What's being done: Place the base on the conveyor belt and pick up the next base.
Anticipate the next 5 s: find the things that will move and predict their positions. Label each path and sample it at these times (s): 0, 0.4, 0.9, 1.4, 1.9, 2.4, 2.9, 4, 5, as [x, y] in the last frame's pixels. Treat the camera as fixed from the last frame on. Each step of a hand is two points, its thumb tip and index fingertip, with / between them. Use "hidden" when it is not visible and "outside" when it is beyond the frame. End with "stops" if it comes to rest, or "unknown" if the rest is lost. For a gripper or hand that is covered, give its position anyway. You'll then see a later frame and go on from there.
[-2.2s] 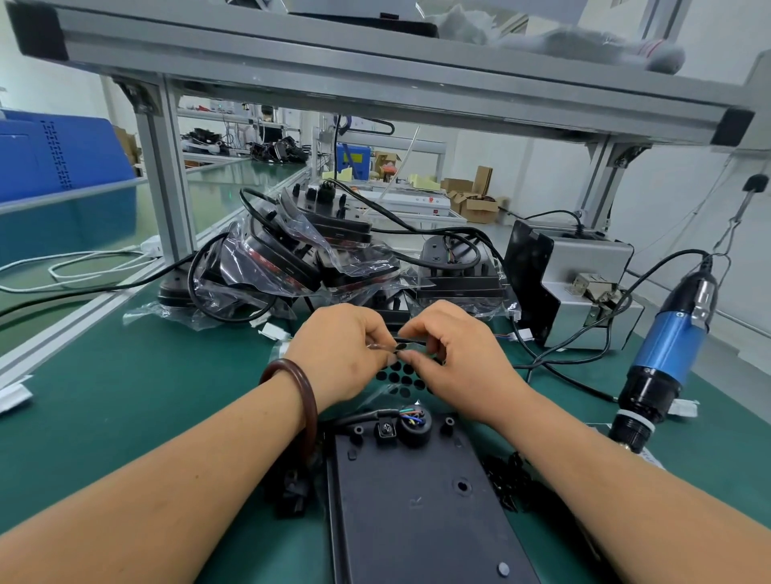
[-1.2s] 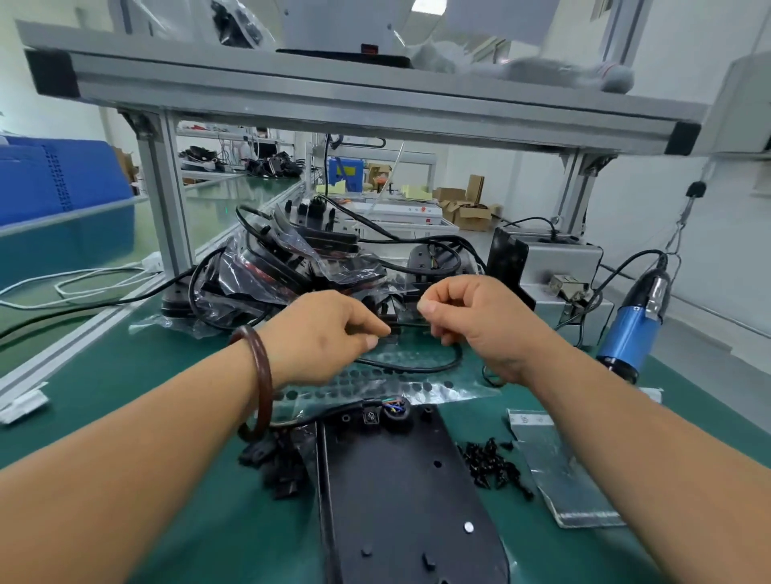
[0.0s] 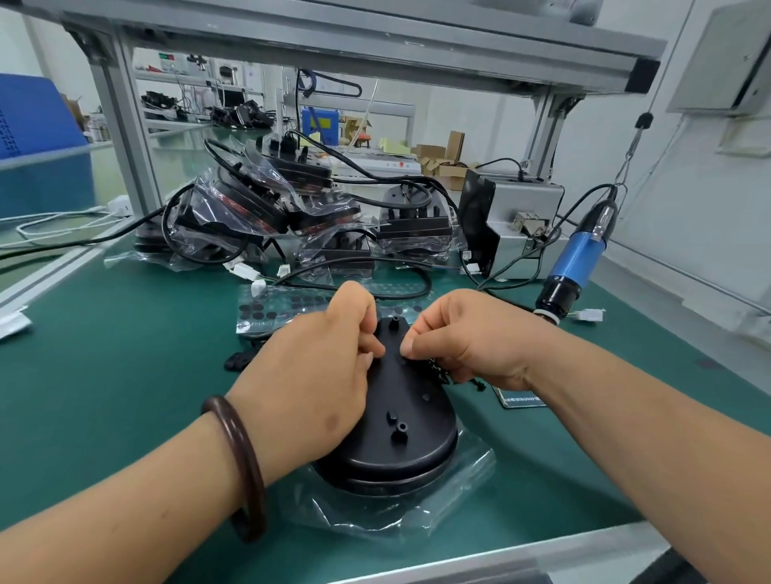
black oval base with cable: [392, 409] [392, 409] [392, 409] [392, 409] [392, 409] [392, 409] [392, 409] [370, 397] outside
left hand: [363, 346]/[368, 329] [377, 351]/[384, 338] [385, 352]/[396, 351] [382, 355]/[394, 356] [130, 211]/[151, 191] [228, 291]/[245, 291] [287, 98]/[318, 143] [292, 368]/[299, 321] unknown
right hand: [403, 356]/[409, 363] [393, 328]/[408, 359] [401, 280]/[413, 327] [433, 230]/[426, 269] [372, 291]/[389, 298] [396, 293]/[403, 289] [361, 183]/[372, 135] [421, 360]/[409, 337] outside

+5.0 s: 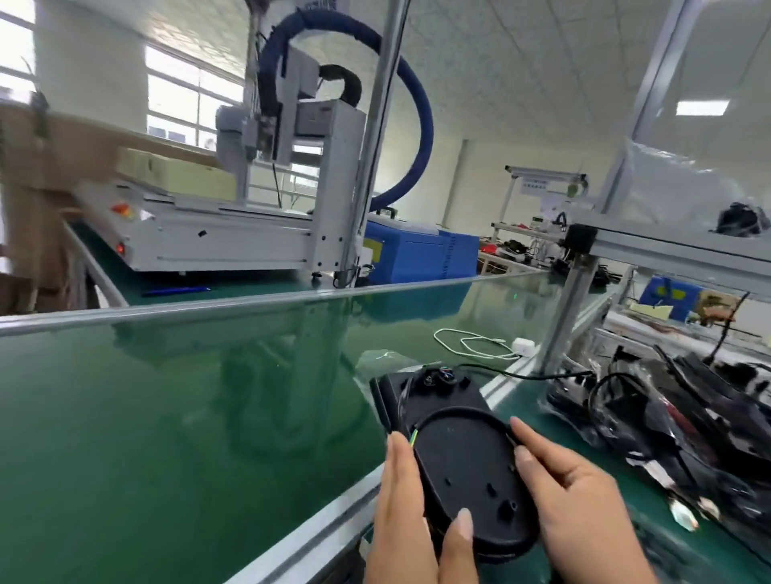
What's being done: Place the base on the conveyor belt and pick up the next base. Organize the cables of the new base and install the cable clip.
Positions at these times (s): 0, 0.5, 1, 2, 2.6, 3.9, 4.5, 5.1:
black oval base with cable: [455, 464] [236, 418] [252, 418] hidden hidden hidden hidden hidden
black oval base with cable: [711, 391] [711, 391] [711, 391] [711, 391] [739, 415] outside outside outside
left hand: [464, 509]/[361, 438] [233, 448]/[164, 400] [243, 408]/[180, 363] outside/[735, 537] [734, 383]/[711, 388] outside outside outside
right hand: [506, 452]/[498, 423] [288, 388]/[277, 371] [295, 375]/[300, 359] outside outside outside outside outside

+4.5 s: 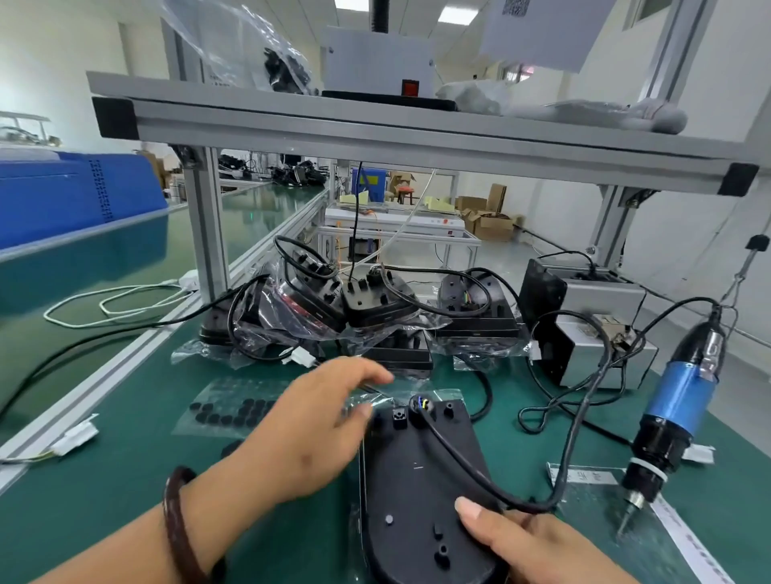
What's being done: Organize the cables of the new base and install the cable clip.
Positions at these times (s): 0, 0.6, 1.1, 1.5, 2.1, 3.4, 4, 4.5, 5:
black oval base with cable: [428, 494] [440, 487] [406, 480] [407, 462] [399, 462] [388, 485] [402, 502] [403, 494] [418, 495]
left hand: [373, 402]/[396, 375] [414, 340]/[424, 370] [419, 333]/[436, 348] [425, 332]/[432, 366] [326, 290]/[327, 267] [343, 283]/[342, 258] [378, 418]/[384, 394] [385, 464]/[399, 459] [368, 532]/[366, 503]
right hand: [471, 539]/[435, 479] [489, 398]/[478, 416] [434, 346]/[430, 369] [437, 268]/[439, 284] [471, 269]/[463, 277] [523, 265]/[510, 280] [380, 423]/[374, 419] [394, 447]/[384, 447] [270, 415]/[264, 416]

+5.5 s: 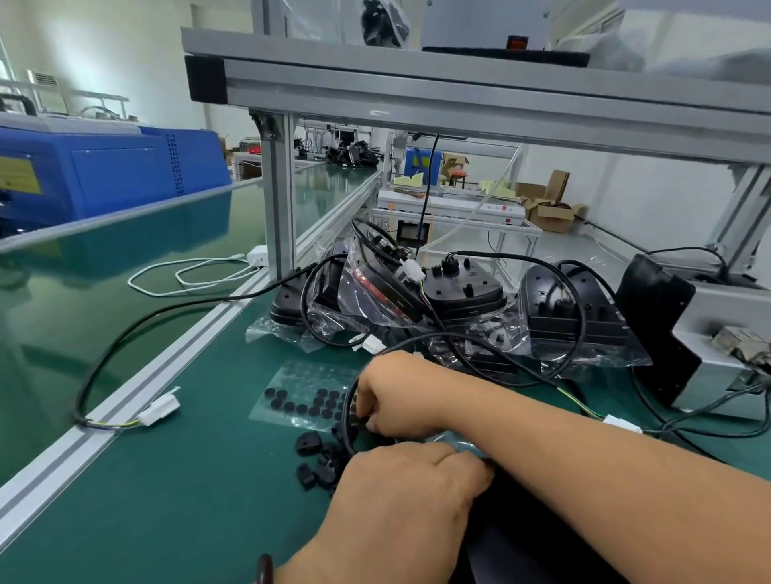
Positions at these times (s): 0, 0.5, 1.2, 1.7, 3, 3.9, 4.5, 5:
black oval base with cable: [524, 536] [533, 549] [547, 573] outside outside outside outside outside
small black cable clip: hidden [467, 399] [473, 405] [488, 445] [487, 442] [484, 439] [474, 444] [487, 450]
left hand: [470, 510]/[485, 507] [484, 468]/[480, 445] [475, 413]/[471, 419] [482, 471]/[482, 466] [476, 470]/[482, 454] [486, 453]/[483, 451] [503, 459]/[477, 449] [511, 458]/[499, 427]
right hand: [373, 414]/[363, 415] [473, 404]/[456, 390] [477, 408]/[464, 396] [476, 434]/[473, 430] [475, 434]/[477, 436] [471, 421]/[482, 435] [470, 436]/[471, 432] [476, 441]/[476, 439]

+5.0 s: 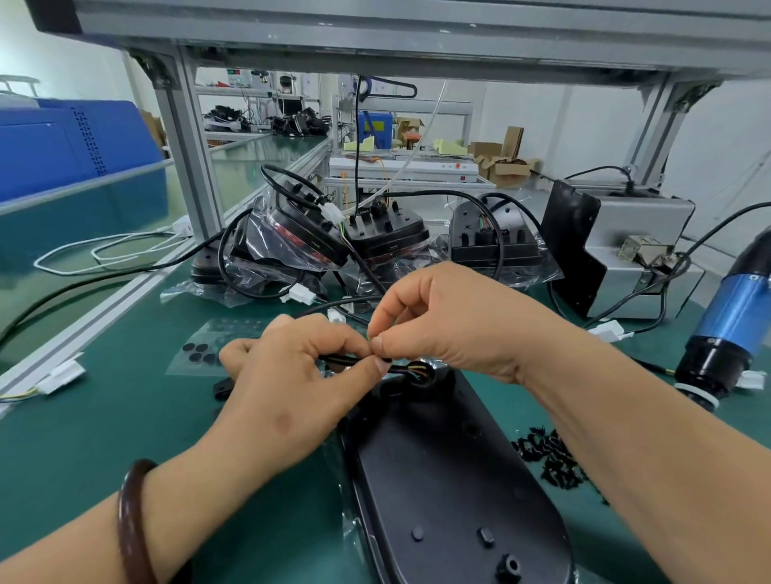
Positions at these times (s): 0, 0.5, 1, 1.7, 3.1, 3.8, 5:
small black cable clip: [384, 359] [387, 358] [385, 366] hidden [401, 366] stops
left hand: [392, 355]/[391, 334] [395, 357]/[388, 341] [388, 357]/[382, 353] [386, 371]/[414, 376] [412, 381]/[415, 329] [408, 375]/[404, 362] [415, 371]/[395, 365]
right hand: [374, 353]/[373, 350] [380, 352]/[380, 351] [375, 362]/[381, 363] [463, 344]/[475, 347] [393, 354]/[397, 369] [394, 352]/[408, 371] [384, 343]/[393, 369]

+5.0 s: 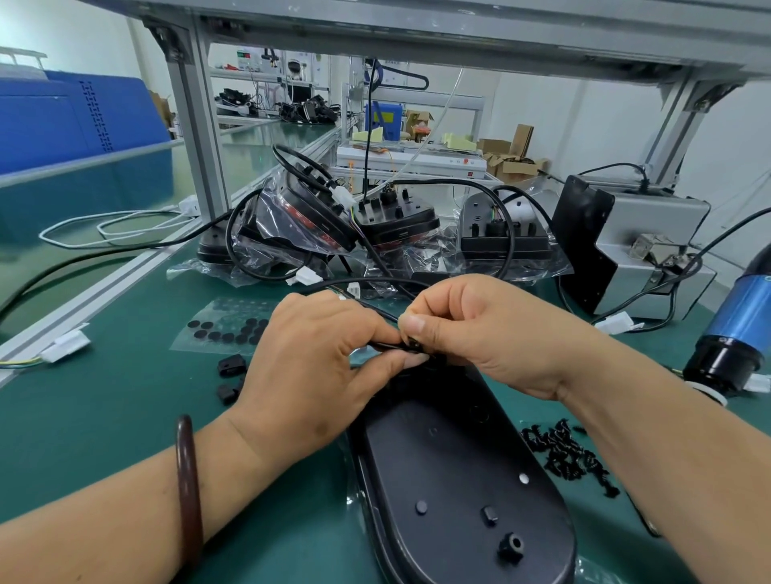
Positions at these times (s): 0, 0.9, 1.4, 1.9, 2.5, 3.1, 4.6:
black oval base with cable: [455, 470] [450, 467] [442, 471] stops
small black cable clip: [412, 344] [400, 353] [397, 350] [402, 359] [403, 347] [408, 347] [398, 353]
left hand: [425, 354]/[404, 348] [409, 353]/[396, 347] [391, 338]/[403, 328] [393, 358]/[404, 337] [396, 351]/[407, 343] [404, 352]/[409, 351] [392, 349]/[398, 354]
right hand: [393, 326]/[402, 352] [389, 345]/[396, 356] [382, 339]/[402, 353] [392, 344]/[406, 344] [410, 343]/[412, 353] [415, 346]/[408, 345] [413, 354]/[414, 361]

